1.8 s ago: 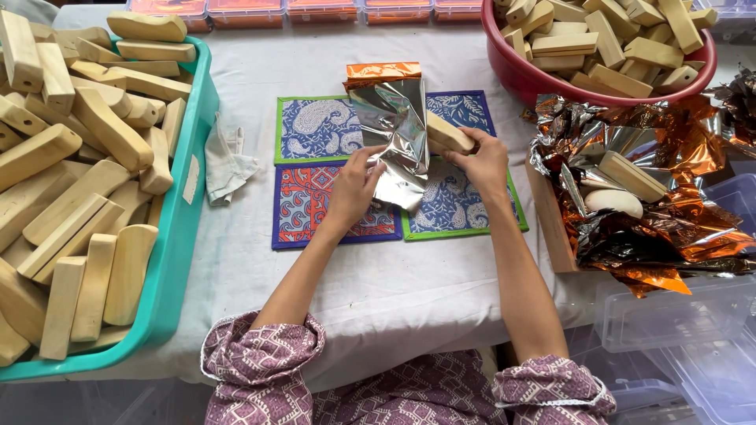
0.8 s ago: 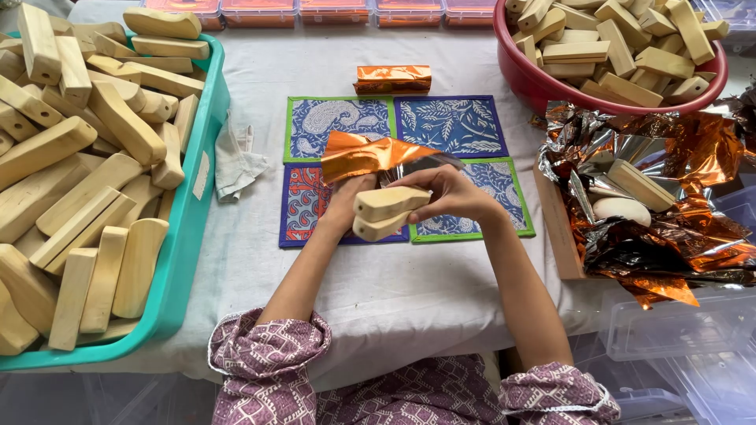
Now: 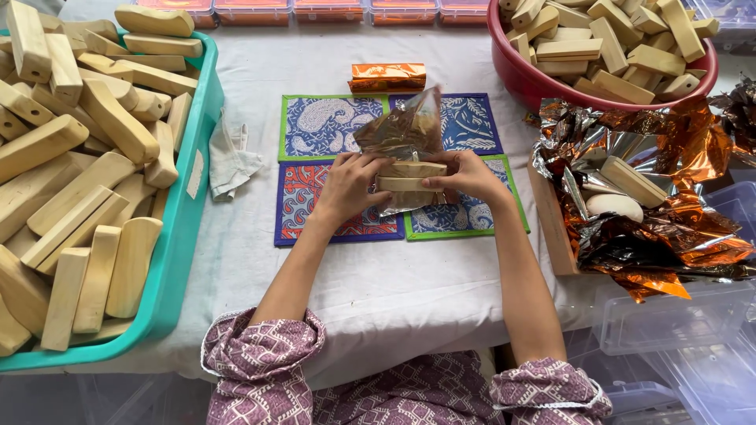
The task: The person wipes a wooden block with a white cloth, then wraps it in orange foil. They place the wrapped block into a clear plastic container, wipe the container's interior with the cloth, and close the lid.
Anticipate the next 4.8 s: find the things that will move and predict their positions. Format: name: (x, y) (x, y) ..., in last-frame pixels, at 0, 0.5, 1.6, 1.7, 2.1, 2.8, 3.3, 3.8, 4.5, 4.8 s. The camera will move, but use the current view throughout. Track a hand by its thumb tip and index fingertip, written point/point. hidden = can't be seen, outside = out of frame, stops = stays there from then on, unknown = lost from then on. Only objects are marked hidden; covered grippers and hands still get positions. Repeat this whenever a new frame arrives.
orange and silver foil sheet: (404, 142) (399, 147) (402, 153) (404, 155) (401, 140) (401, 146) (400, 144) (403, 144) (404, 156) (401, 158)
left hand: (389, 197)/(389, 158) (398, 212)/(385, 162) (395, 205)/(390, 148) (401, 204)/(391, 154) (417, 224)/(404, 201) (413, 207)/(409, 193) (421, 203)/(405, 184) (401, 188)/(398, 175) (392, 173)/(387, 171) (390, 168)/(387, 168)
right hand: (424, 185)/(424, 164) (424, 196)/(423, 161) (425, 196)/(420, 160) (426, 197)/(420, 161) (432, 198)/(422, 166) (426, 198)/(421, 163) (425, 200)/(419, 159) (425, 190)/(415, 162) (424, 169)/(422, 172) (423, 169)/(423, 175)

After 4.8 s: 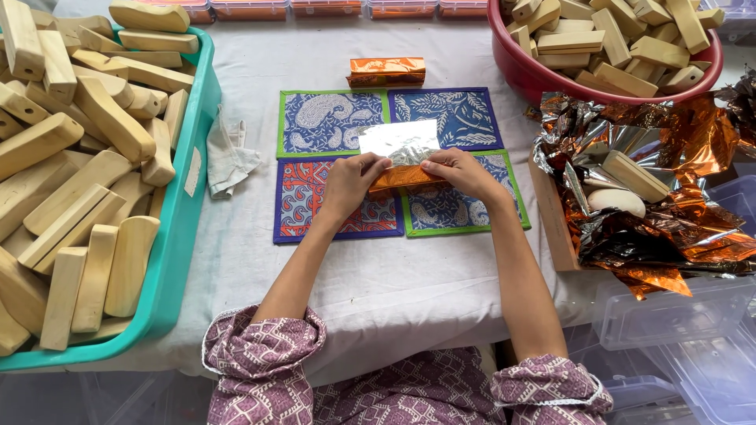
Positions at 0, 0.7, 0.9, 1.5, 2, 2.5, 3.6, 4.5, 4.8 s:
left hand: (389, 165)/(386, 165) (410, 188)/(405, 169) (408, 191)/(405, 170) (405, 198)/(405, 167) (403, 194)/(403, 155) (399, 194)/(394, 160) (372, 163)/(370, 134) (380, 155)/(362, 138) (381, 161)/(367, 134)
right hand: (423, 165)/(423, 172) (422, 164)/(422, 173) (421, 161)/(419, 170) (421, 169)/(423, 164) (422, 199)/(418, 158) stops

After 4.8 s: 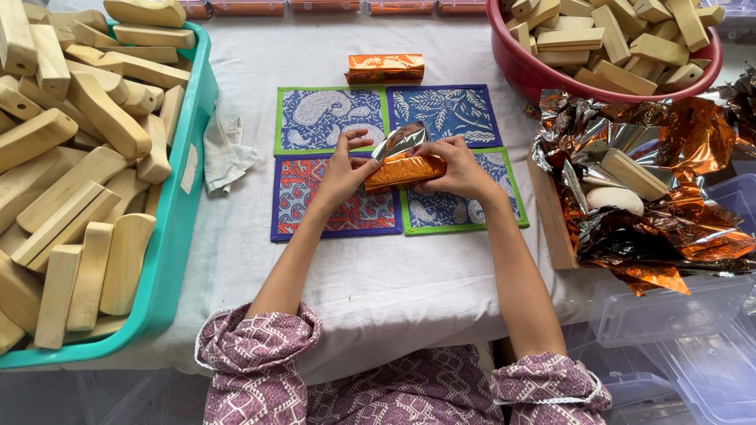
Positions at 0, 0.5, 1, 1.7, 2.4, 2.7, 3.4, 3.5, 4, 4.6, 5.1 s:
left hand: (379, 160)/(365, 132) (368, 149)/(367, 149) (363, 149)/(358, 150) (384, 165)/(364, 139) (358, 155)/(357, 150) (398, 182)/(378, 135) (393, 170)/(386, 166) (391, 168)/(383, 169) (393, 193)/(388, 163) stops
right hand: (420, 197)/(417, 159) (421, 196)/(417, 158) (420, 195)/(417, 159) (413, 183)/(414, 156) (419, 167)/(418, 156) (419, 168)/(419, 159) (417, 171)/(416, 160) (416, 170)/(418, 165) (417, 164)/(419, 160) (455, 139)/(471, 112) (422, 157)/(429, 129)

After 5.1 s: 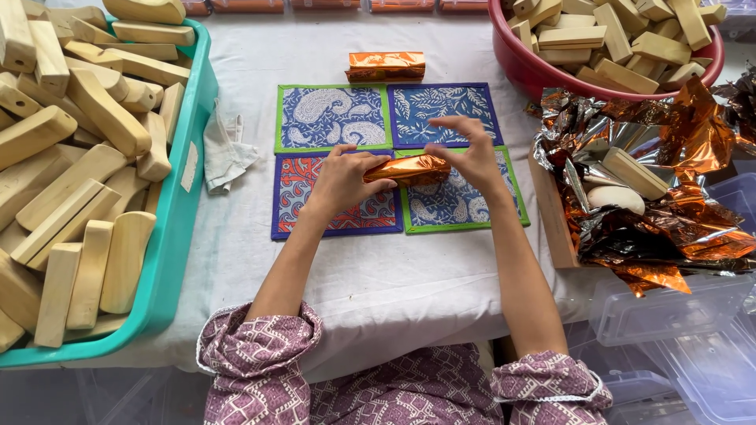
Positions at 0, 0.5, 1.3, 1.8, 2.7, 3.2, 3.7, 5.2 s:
orange and silver foil sheet: (408, 169) (406, 171) (402, 96) (392, 90) stops
left hand: (394, 186)/(388, 160) (392, 181)/(387, 157) (390, 113)/(386, 87) (385, 107)/(377, 91) (378, 102)/(370, 92) (386, 102)/(354, 74) (370, 120)/(346, 73) (361, 99)/(339, 85)
right hand: (423, 153)/(430, 124) (411, 172)/(411, 158) (408, 104)/(407, 91) (407, 99)/(408, 89) (417, 95)/(417, 87) (417, 96)/(428, 73) (407, 120)/(422, 72) (442, 88)/(451, 69)

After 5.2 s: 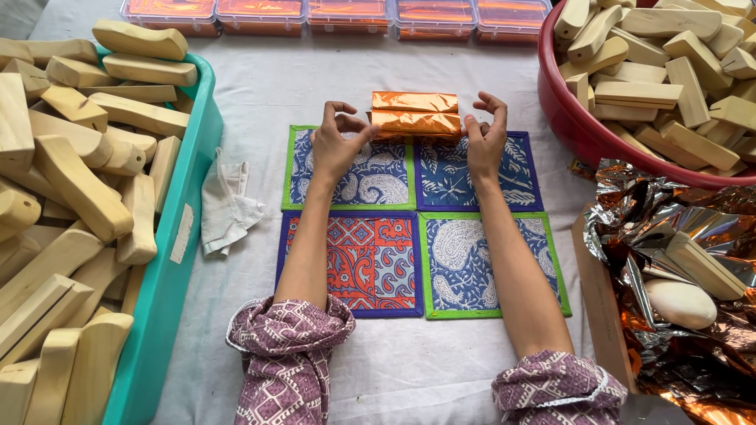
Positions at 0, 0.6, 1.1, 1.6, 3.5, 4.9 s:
clear plastic lidded container: hidden hidden hidden hidden (719, 180) (432, 193)
left hand: (376, 127)/(352, 109) (376, 136)/(359, 118) (353, 106)/(333, 101) (468, 145)/(453, 118) (430, 233)/(409, 173) (406, 204)/(366, 151)
right hand: (469, 117)/(480, 95) (456, 119)/(474, 96) (526, 102)/(551, 98) (547, 169)/(584, 135) outside (469, 173)/(499, 155)

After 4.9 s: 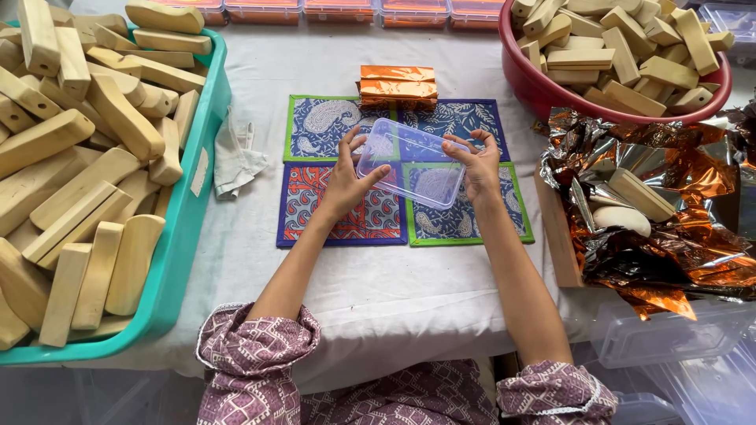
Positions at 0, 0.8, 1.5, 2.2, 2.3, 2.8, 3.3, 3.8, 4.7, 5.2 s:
clear plastic lidded container: (413, 163) (389, 146) (401, 162) (405, 164) (405, 166) (408, 165) (419, 158) (414, 161) (411, 161) (393, 176)
left hand: (390, 170)/(355, 126) (388, 158)/(372, 152) (388, 161)/(379, 136) (393, 164)/(378, 127) (395, 165)/(380, 128) (394, 164)/(377, 131) (382, 152)/(378, 135) (405, 193)/(405, 166) (385, 158)/(382, 144) (356, 137)/(337, 136)
right hand: (445, 144)/(471, 131) (437, 146)/(451, 134) (445, 140)/(437, 134) (451, 141)/(447, 144) (450, 142)/(449, 147) (461, 131)/(461, 133) (457, 135)/(455, 128) (454, 143)/(467, 135) (443, 177)/(454, 124) (434, 167)/(441, 153)

